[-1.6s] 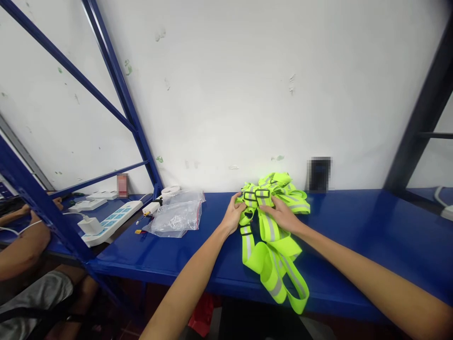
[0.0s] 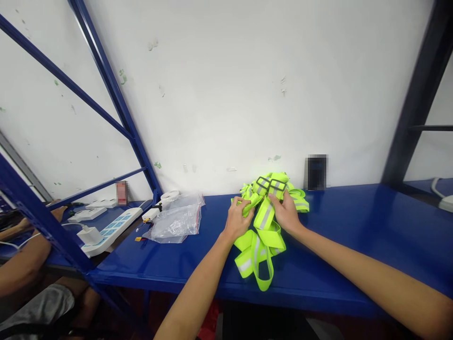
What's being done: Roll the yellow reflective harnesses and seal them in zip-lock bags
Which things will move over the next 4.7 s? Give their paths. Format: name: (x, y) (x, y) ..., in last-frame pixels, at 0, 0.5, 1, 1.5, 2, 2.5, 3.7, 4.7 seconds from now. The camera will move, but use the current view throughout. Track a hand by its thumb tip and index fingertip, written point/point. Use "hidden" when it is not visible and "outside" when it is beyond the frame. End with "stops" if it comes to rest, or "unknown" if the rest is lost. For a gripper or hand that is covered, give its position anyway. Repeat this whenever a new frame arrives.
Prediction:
yellow reflective harness: (262, 229) (260, 229) (260, 227) (263, 221) (259, 232) (256, 239) (255, 223) (251, 221)
left hand: (254, 208)/(252, 202) (248, 204)/(244, 209) (248, 203)/(242, 198) (249, 200)/(248, 195) (250, 206)/(252, 201) (248, 213)/(249, 205) (243, 200)/(238, 191) (245, 201)/(241, 194)
right hand: (270, 193)/(271, 188) (267, 196)/(269, 190) (269, 194)/(270, 189) (271, 192)/(272, 184) (265, 200)/(263, 188) (262, 210)/(253, 202) (260, 212)/(250, 200) (262, 202)/(248, 202)

